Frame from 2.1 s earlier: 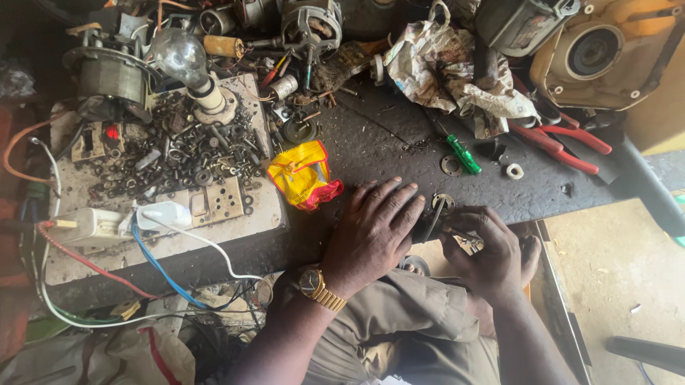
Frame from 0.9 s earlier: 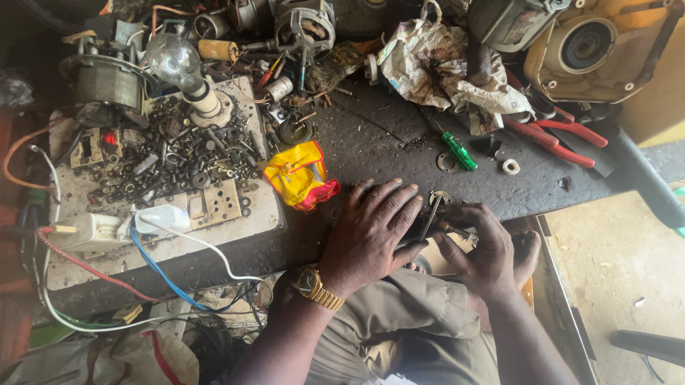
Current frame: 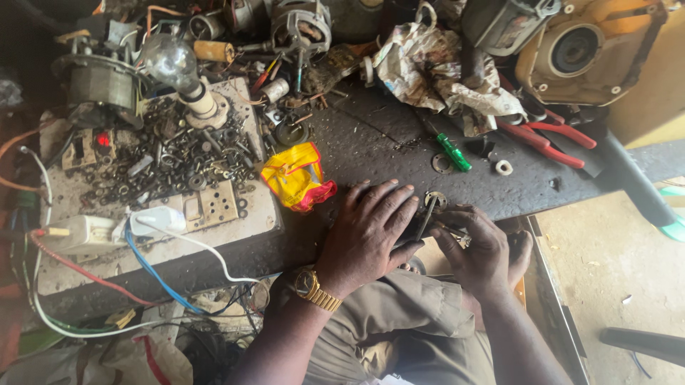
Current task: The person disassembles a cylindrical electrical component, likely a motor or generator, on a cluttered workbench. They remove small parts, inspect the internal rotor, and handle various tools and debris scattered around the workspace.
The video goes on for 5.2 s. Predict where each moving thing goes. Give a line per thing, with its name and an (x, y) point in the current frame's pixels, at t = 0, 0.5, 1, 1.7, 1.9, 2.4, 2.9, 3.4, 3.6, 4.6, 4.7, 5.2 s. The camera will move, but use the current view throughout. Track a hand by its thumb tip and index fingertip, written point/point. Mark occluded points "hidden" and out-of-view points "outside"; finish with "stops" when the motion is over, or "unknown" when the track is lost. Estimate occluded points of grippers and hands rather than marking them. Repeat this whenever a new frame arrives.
dark scrap of sandpaper: (481, 147) (481, 147) (481, 147) (481, 147) (481, 147) (495, 154) (477, 183) (457, 217) (448, 232) (438, 225) hidden hidden
right hand: (433, 231)/(442, 215) (442, 235)/(445, 224) (467, 240)/(473, 226) (506, 170)/(501, 157) (494, 166)/(481, 146) (492, 163)/(490, 145) (533, 188)/(523, 190) (483, 249)/(489, 238) (463, 233)/(464, 225) (449, 223)/(452, 214) (448, 222)/(450, 217) (447, 231)/(446, 219)

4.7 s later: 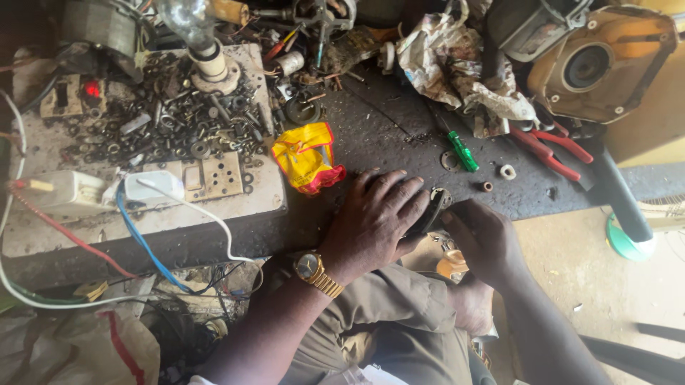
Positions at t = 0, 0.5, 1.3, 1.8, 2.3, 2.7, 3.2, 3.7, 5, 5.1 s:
right hand: (448, 219)/(449, 213) (446, 227)/(447, 216) (445, 234)/(445, 222) (450, 230)/(457, 220) (443, 228)/(444, 216) (443, 227)/(453, 218) (448, 232)/(446, 213) (452, 230)/(450, 215) (448, 228)/(450, 222) (451, 221)/(452, 221)

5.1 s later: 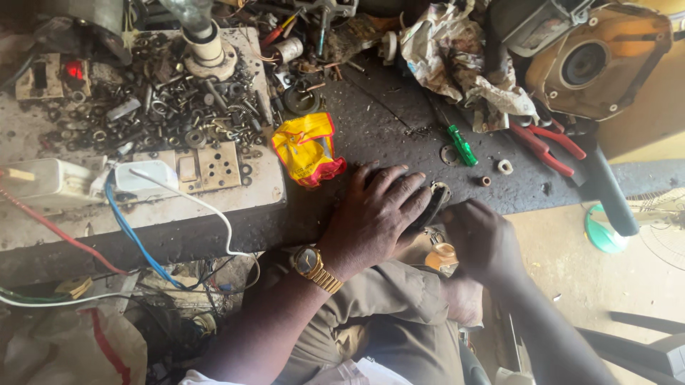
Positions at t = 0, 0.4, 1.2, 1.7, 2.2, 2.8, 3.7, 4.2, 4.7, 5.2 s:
dark scrap of sandpaper: hidden hidden hidden hidden hidden (443, 221) (461, 231) (450, 228) hidden hidden
left hand: (419, 234)/(428, 189) (418, 236)/(427, 188) (421, 231)/(437, 183) (416, 234)/(440, 186) (418, 232)/(442, 189) (421, 232)/(442, 188) (421, 234)/(443, 189) (422, 234)/(443, 190) (421, 233)/(442, 191) (417, 233)/(449, 192)
right hand: (448, 214)/(448, 214) (445, 214)/(448, 214) (443, 213)/(441, 214) (443, 214)/(438, 225) (442, 225)/(439, 219) (448, 231)/(451, 217) (462, 246)/(468, 231) (455, 234)/(464, 221) (446, 233)/(450, 226) (443, 233)/(447, 223)

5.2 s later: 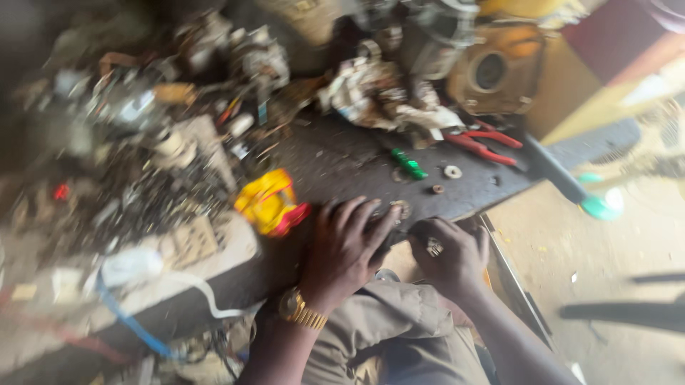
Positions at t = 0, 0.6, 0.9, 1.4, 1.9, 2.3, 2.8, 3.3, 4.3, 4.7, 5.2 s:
motor rotor with metal shaft: (385, 227) (400, 229) (405, 233) (402, 230) (389, 231) (388, 229) (385, 229) (375, 236) (381, 223) stops
left hand: (387, 249)/(398, 206) (408, 252)/(405, 205) (406, 260)/(406, 209) (406, 253)/(402, 208) (396, 253)/(397, 206) (394, 251)/(397, 205) (390, 246)/(398, 204) (376, 246)/(389, 207) (378, 239)/(397, 215) (382, 239)/(398, 214) (385, 243)/(398, 213)
right hand: (414, 242)/(414, 233) (409, 245)/(412, 232) (410, 251)/(416, 240) (409, 244)/(411, 233) (407, 252)/(397, 231) (405, 246)/(399, 237) (405, 245)/(404, 233) (403, 239)/(401, 238) (398, 238)/(406, 241) (403, 240)/(409, 239) (397, 247)/(399, 236)

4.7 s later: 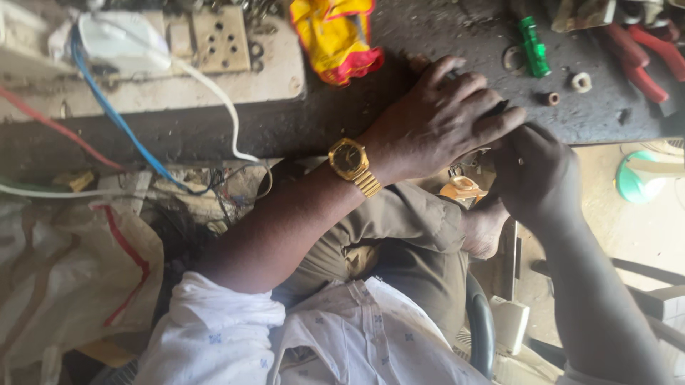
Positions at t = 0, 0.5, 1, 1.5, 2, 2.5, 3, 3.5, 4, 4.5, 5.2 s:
left hand: (478, 137)/(524, 110) (476, 144)/(526, 108) (477, 141)/(522, 105) (480, 140)/(525, 100) (484, 145)/(534, 98) (488, 147)/(533, 98) (487, 151)/(537, 100) (489, 147)/(535, 97) (484, 137)/(534, 100) (478, 143)/(527, 105) (475, 139)/(530, 100)
right hand: (499, 148)/(505, 150) (496, 152)/(503, 140) (495, 154)/(498, 135) (490, 144)/(496, 140) (487, 147)/(493, 144) (485, 138)/(487, 140) (492, 152)/(499, 138) (486, 142)/(488, 143) (484, 151)/(493, 136) (494, 145)/(500, 139) (493, 145)/(503, 132)

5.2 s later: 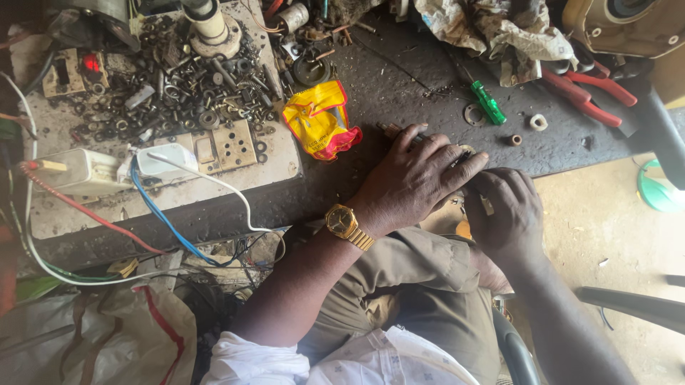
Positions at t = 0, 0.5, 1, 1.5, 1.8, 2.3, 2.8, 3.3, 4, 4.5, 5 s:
motor rotor with metal shaft: (458, 163) (457, 163) (460, 158) (477, 176) (470, 165) (475, 171) stops
left hand: (452, 187)/(485, 151) (455, 184)/(484, 151) (460, 191)/(487, 148) (480, 201)/(501, 157) (470, 190)/(494, 147) (474, 195)/(498, 148) stops

